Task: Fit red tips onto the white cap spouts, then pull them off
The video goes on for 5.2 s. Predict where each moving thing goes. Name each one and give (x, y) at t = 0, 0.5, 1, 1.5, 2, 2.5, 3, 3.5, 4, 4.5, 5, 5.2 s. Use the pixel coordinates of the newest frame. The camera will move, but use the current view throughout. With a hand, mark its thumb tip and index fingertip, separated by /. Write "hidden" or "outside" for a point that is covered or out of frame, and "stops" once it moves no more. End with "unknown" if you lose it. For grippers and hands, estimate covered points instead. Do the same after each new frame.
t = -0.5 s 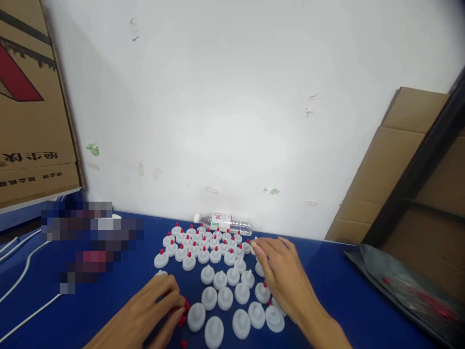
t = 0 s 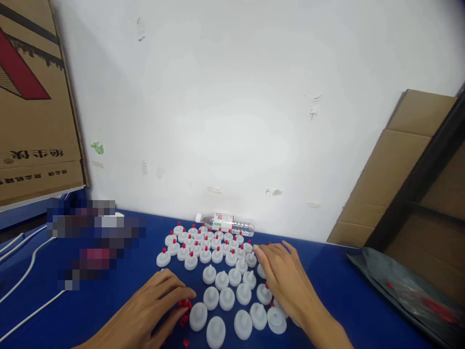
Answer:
white spouted cap: hidden (261, 261) (218, 296) (209, 305) (198, 313) (266, 257) (259, 274) stops
white spouted cap: hidden hidden (262, 259) (262, 259) (262, 259) hidden hidden hidden (254, 254) (200, 322) (195, 331) (195, 328)
small red tip: hidden hidden (265, 252) (265, 252) (265, 252) hidden hidden hidden hidden (187, 314) (198, 297) (202, 291)
left hand: (182, 306)/(199, 298) (187, 309)/(197, 313) (185, 323)/(195, 310) (182, 330)/(181, 336) (178, 326)/(184, 332) (178, 305)/(190, 310) (180, 298)/(199, 294) (186, 306)/(195, 315) (176, 302)/(197, 296) (181, 321)/(187, 319) (185, 331)/(190, 337) (176, 333)/(194, 316)
right hand: (259, 251)/(251, 255) (265, 253)/(263, 258) (221, 290)/(211, 290) (184, 324)/(192, 321) (203, 308)/(196, 317) (264, 253)/(260, 254) (261, 256)/(259, 260) (260, 254)/(257, 259) (254, 255)/(250, 255) (198, 317)/(192, 332) (194, 322)/(189, 346) (193, 320)/(192, 343)

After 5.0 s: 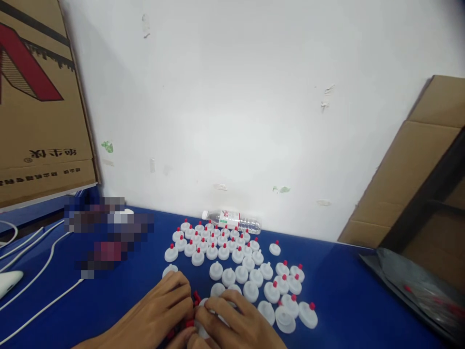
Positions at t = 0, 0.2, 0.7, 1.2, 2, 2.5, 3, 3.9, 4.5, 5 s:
white spouted cap: (203, 325) (203, 322) (226, 279) (199, 329) (273, 250) (270, 259) stops
white spouted cap: (283, 269) (283, 269) (283, 269) (283, 269) (283, 269) (283, 269) (281, 269) (198, 343) (268, 257) (288, 257)
small red tip: (206, 292) (209, 286) (218, 273) hidden hidden hidden hidden hidden hidden hidden
left hand: (193, 324)/(199, 330) (184, 325)/(202, 310) (189, 313)/(198, 308) (190, 315)/(198, 330) (191, 293)/(194, 302) (194, 297)/(201, 300) (193, 303)/(197, 316) (192, 331)/(190, 339) (174, 274)/(169, 306) (184, 301)/(199, 310)
right hand: (202, 317)/(198, 339) (201, 315)/(200, 337) (229, 286)/(225, 298) (201, 316)/(196, 337) (271, 249)/(267, 245) (283, 254)/(285, 254) (282, 267)/(285, 266) (204, 318)/(202, 330) (269, 257)/(258, 250) (289, 251)/(287, 253)

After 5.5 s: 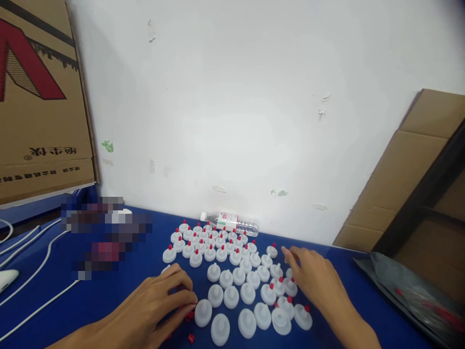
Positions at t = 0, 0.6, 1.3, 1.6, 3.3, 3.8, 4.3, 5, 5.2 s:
white spouted cap: hidden (294, 275) (296, 260) (296, 254) hidden hidden (268, 256) (285, 265) (285, 266)
right hand: (286, 251)/(288, 266) (302, 275)/(289, 268) (303, 277)/(295, 266) (298, 249)/(291, 242) unknown

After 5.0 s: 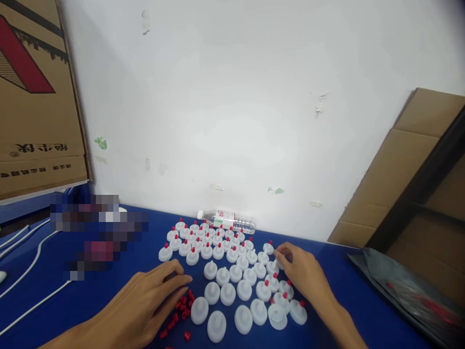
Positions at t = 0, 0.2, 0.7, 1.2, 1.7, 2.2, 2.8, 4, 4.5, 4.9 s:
white spouted cap: (268, 249) (269, 248) (273, 238) (266, 243) (256, 248) (277, 253) stops
white spouted cap: (286, 290) (286, 290) (286, 290) (286, 290) (286, 290) (286, 290) (290, 285) (203, 316) (246, 286) (270, 269)
small red tip: (271, 242) (273, 239) (278, 230) hidden hidden hidden hidden hidden hidden hidden
left hand: (181, 288)/(197, 282) (182, 285)/(192, 286) (180, 286)/(189, 295) (186, 314)/(189, 311) (173, 290)/(170, 312) (183, 289)/(192, 291) (187, 288)/(193, 283) unknown
right hand: (280, 250)/(278, 253) (274, 242)/(269, 243) (272, 240)/(267, 235) (201, 316)/(193, 324) (260, 252)/(250, 247) (290, 235)/(281, 243) (287, 279)/(292, 282) (203, 302)/(199, 316) (195, 311)/(200, 315) (252, 261)/(242, 260)

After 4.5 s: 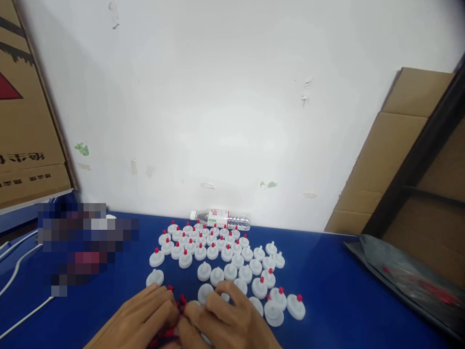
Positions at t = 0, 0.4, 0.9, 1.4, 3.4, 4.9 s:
white spouted cap: (238, 286) (264, 266) (287, 248) hidden hidden hidden
white spouted cap: (296, 306) (296, 306) (296, 306) (296, 306) (278, 227) hidden
white spouted cap: (278, 299) (278, 299) (278, 299) (278, 299) (278, 299) (276, 258)
small red tip: (281, 290) (281, 290) (281, 290) (281, 290) (281, 290) (280, 246)
right hand: (177, 322)/(185, 325) (239, 262)/(230, 261) (286, 241)/(286, 245) (287, 267)/(287, 272) (276, 231)/(274, 223) (276, 245)/(275, 253)

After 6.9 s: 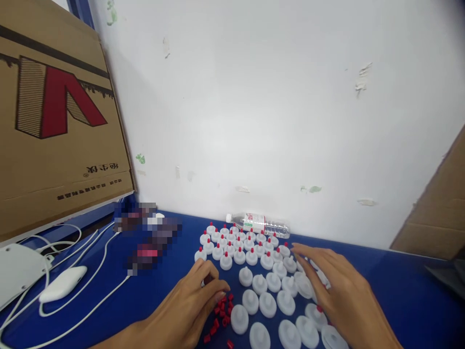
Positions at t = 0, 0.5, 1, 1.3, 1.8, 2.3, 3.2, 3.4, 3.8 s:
white spouted cap: (316, 316) (316, 316) (318, 314) (309, 281) (249, 332) (303, 300) (341, 278) hidden hidden
small red tip: (320, 308) (320, 308) (320, 303) (319, 269) hidden hidden hidden hidden hidden
left hand: (217, 290)/(231, 298) (223, 299)/(235, 299) (223, 296)/(234, 299) (220, 291)/(232, 294) outside/(239, 340) (207, 300)/(222, 294) (221, 296)/(227, 312) (221, 291)/(226, 303) (223, 289)/(226, 295)
right hand: (304, 262)/(294, 249) (317, 264)/(311, 266) (311, 307)/(314, 313) (307, 267)/(308, 276) unknown

